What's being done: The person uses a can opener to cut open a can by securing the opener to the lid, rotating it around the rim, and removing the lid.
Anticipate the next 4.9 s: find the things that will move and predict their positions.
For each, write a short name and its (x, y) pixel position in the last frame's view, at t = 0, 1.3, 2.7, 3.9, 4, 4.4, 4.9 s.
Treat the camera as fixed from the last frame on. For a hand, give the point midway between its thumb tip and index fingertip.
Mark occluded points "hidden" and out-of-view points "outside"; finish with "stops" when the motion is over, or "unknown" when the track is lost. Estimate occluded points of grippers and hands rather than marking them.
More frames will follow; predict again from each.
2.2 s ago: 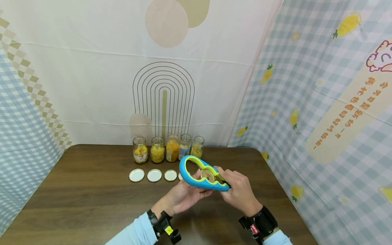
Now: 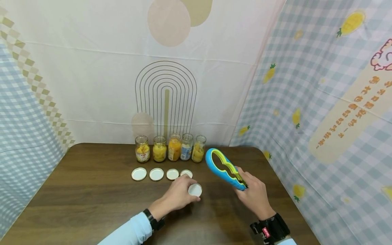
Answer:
blue and green jar opener: (227, 170) (226, 170) (227, 170) (229, 169) (231, 169) (236, 170) (236, 168)
small gold jar lid with white inside: (195, 191) (199, 176) stops
left hand: (201, 191) (203, 178) (200, 180) (181, 188) (179, 188) (171, 186) (167, 187)
right hand: (236, 176) (235, 176) (233, 178) (235, 176) (237, 176) (244, 176) (242, 178)

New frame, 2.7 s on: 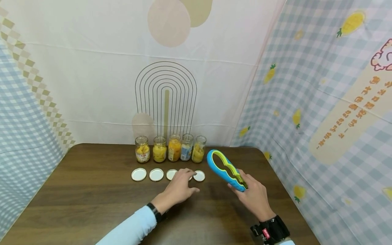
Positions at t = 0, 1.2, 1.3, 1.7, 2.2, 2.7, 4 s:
blue and green jar opener: (227, 171) (229, 170) (231, 170) (236, 170) (237, 168) (231, 167) (229, 163)
left hand: (200, 181) (181, 189) (179, 189) (171, 187) (167, 188) (170, 189) (165, 190)
right hand: (233, 179) (235, 177) (237, 176) (244, 177) (242, 179) (235, 177) (232, 171)

